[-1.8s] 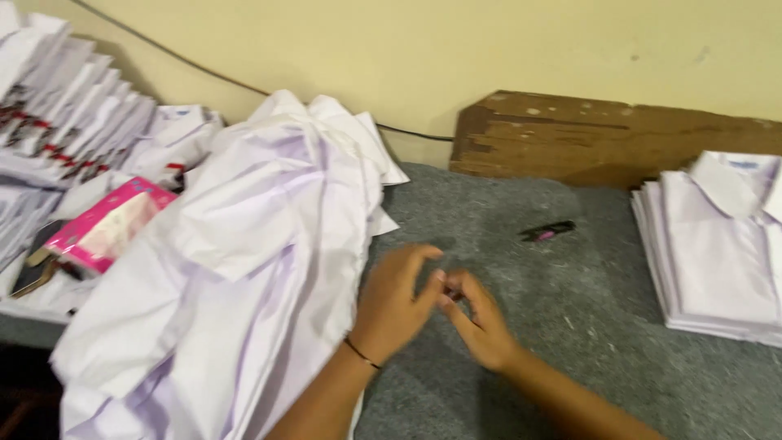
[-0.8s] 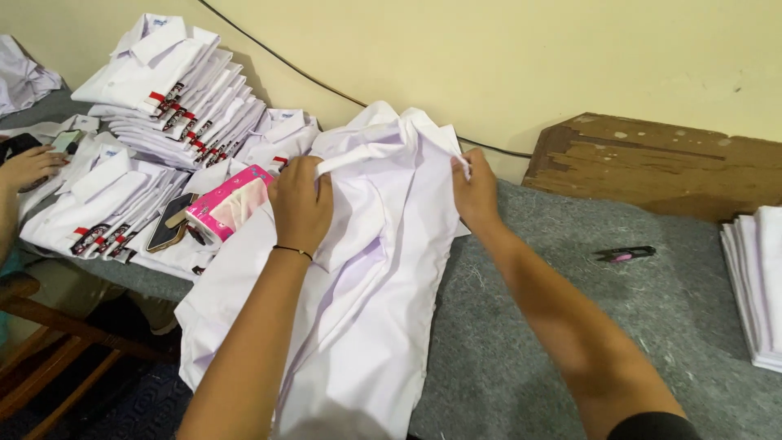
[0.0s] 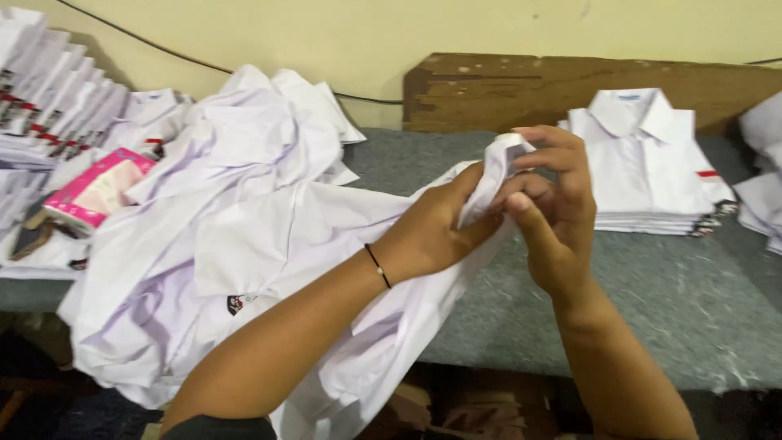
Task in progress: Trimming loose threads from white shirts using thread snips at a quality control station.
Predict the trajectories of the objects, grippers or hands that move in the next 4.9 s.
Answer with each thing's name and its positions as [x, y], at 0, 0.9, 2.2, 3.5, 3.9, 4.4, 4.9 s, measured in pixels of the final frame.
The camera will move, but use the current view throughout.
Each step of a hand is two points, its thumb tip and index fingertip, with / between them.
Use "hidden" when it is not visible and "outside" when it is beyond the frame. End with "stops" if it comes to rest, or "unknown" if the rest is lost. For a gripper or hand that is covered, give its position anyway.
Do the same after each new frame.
white short-sleeved shirt: [348, 251] [462, 239] [530, 282] [606, 287] [515, 339] [453, 320] [501, 306]
left hand: [506, 221]/[507, 169] [486, 85]/[514, 85] [406, 189]/[413, 178] [393, 279]/[413, 237] [451, 211]/[444, 232] [322, 187]/[320, 192] [326, 207]/[324, 213]
right hand: [514, 191]/[525, 164] [578, 244]/[559, 254] [684, 160]/[690, 147] [696, 140]/[700, 147] [497, 219]/[479, 208] [584, 328]/[592, 301] [749, 228]/[744, 222]

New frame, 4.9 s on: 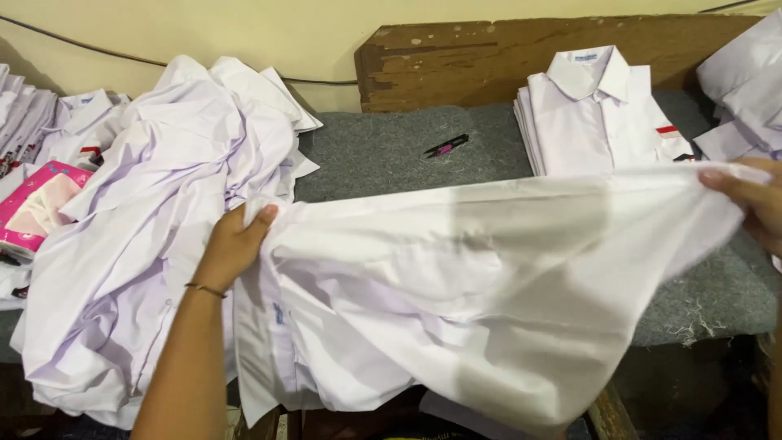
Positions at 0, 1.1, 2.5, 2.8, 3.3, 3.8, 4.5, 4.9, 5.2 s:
white short-sleeved shirt: [464, 287] [442, 293] [424, 279] [424, 266] [423, 255] [424, 257] [415, 259] [418, 259] [421, 263]
left hand: [271, 205]/[274, 212] [317, 197]/[308, 189] [385, 192]/[389, 180] [372, 188]/[386, 179] [373, 191]/[381, 176] [371, 194]/[383, 180] [373, 193]/[381, 180] [373, 180]/[381, 175] [375, 181]/[381, 175]
right hand: [700, 183]/[696, 177] [586, 196]/[600, 192] [465, 151]/[465, 158] [445, 172]/[443, 168] [429, 184]/[428, 179] [426, 187]/[423, 179] [411, 202]/[406, 193] [425, 191]/[429, 182] [436, 184]/[449, 186]

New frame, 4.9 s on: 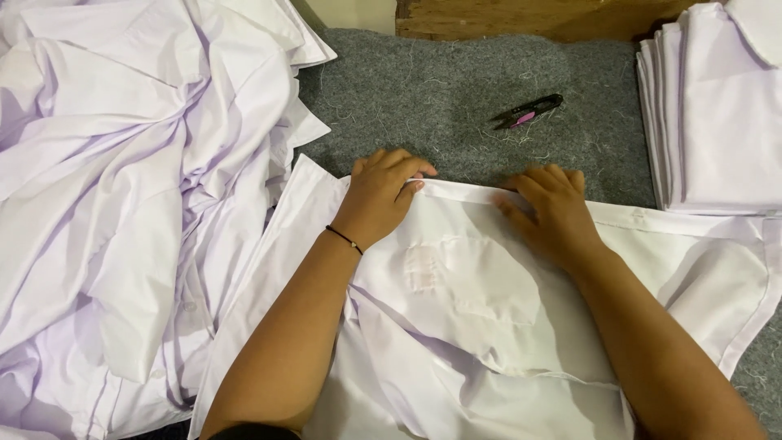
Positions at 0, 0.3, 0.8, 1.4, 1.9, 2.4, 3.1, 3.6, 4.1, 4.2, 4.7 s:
black and pink thread snips: [529, 111] [529, 111] [529, 111] [529, 111] [519, 118] [512, 121] [458, 202] [456, 229] stops
left hand: [418, 182]/[430, 172] [422, 184]/[431, 173] [410, 203]/[406, 181] [424, 185]/[421, 147] [409, 263]/[419, 222] [411, 256]/[416, 217] [420, 250]/[414, 217] [422, 230]/[422, 221] [420, 217]/[419, 217] [419, 212]/[418, 213] [418, 225]/[424, 221]
right hand: [497, 206]/[504, 190] [513, 192]/[531, 195] [515, 188]/[541, 193] [527, 170]/[555, 163] [531, 127]/[527, 112] [512, 135]/[517, 126] [461, 201]/[442, 209] [444, 231]/[447, 220] [450, 235]/[454, 222] stops

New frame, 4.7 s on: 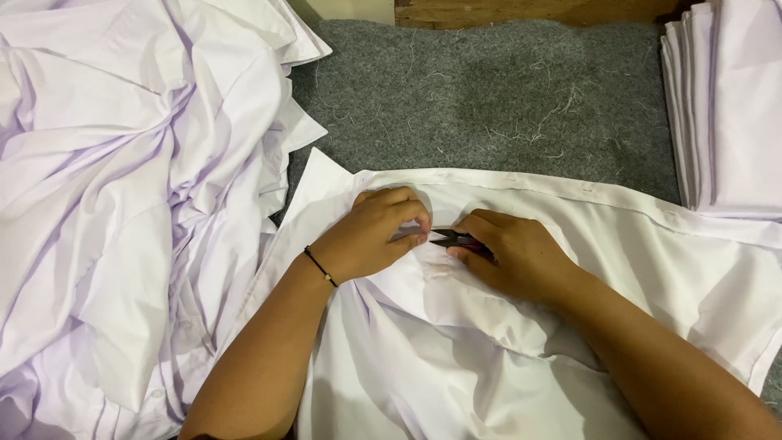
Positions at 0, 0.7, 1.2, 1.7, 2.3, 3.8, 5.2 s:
white short-sleeved shirt: [477, 320] [475, 319] [475, 320] [475, 320] [491, 323] stops
black and pink thread snips: [462, 241] [460, 241] [461, 242] [462, 241] [547, 153] [549, 152] [518, 189]
left hand: [421, 237]/[428, 232] [425, 229]/[427, 234] [427, 228]/[425, 236] [427, 224]/[425, 236] [396, 180]/[398, 197] [419, 126]/[398, 90] [431, 183]/[437, 166]
right hand: [457, 247]/[458, 234] [459, 248]/[458, 239] [460, 246]/[457, 240] [457, 243]/[457, 239] [551, 155]/[539, 157] [553, 148]/[541, 154] [501, 189]/[500, 171]

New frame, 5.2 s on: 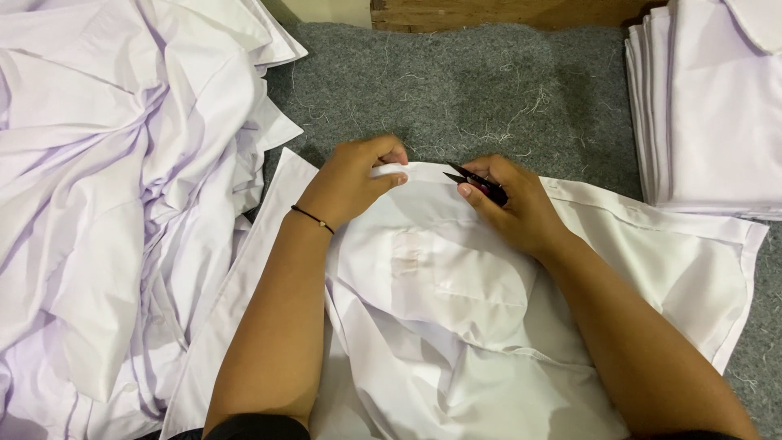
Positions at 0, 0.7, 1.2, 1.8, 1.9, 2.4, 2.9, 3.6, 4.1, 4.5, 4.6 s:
black and pink thread snips: [479, 183] [473, 181] [440, 166] [448, 167] [448, 167] [442, 178] [439, 179] stops
left hand: [399, 179]/[404, 163] [397, 177]/[399, 173] [391, 171]/[394, 173] [388, 168]/[395, 159] [391, 177]/[399, 160] [396, 162]/[398, 163] [395, 167]/[400, 166] [392, 163]/[398, 163] [401, 168]/[399, 167] stops
right hand: [463, 184]/[463, 167] [459, 182]/[462, 168] [428, 167]/[432, 154] [432, 169]/[433, 155] [433, 170]/[434, 155] [429, 184]/[432, 163] [431, 189]/[432, 170] [427, 185]/[427, 169] [427, 185]/[426, 171] [426, 179]/[427, 170] [428, 178]/[427, 169]

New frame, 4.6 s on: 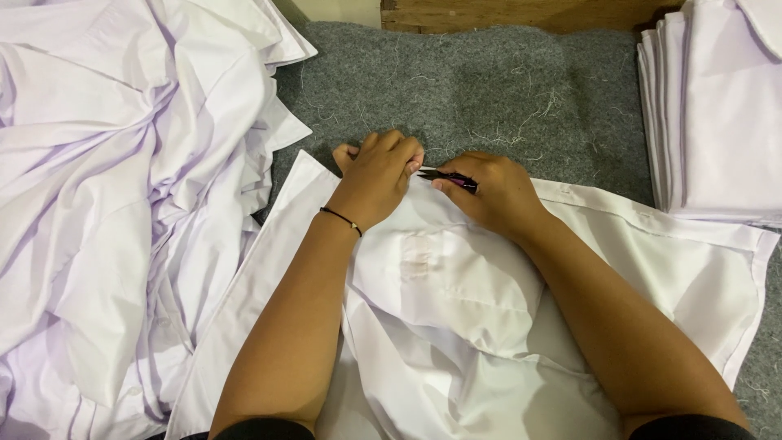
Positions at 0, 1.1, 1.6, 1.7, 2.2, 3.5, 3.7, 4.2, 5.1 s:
black and pink thread snips: [448, 178] [468, 161] [477, 147] [476, 147] [477, 149] [625, 128] [591, 160] [550, 172] [531, 173]
left hand: [415, 165]/[410, 171] [381, 123]/[383, 136] [393, 163]/[403, 157] [380, 168]/[390, 164] [355, 195]/[363, 174] [487, 175]/[484, 175] [421, 173]/[419, 175] [476, 197]/[480, 179] [492, 202]/[494, 184]
right hand: [440, 181]/[440, 172] [454, 163]/[453, 152] [468, 142]/[462, 144] [469, 144]/[463, 144] [470, 143]/[464, 144] [630, 96]/[610, 105] [588, 135]/[570, 142] [547, 161]/[535, 160] [528, 180]/[522, 167]

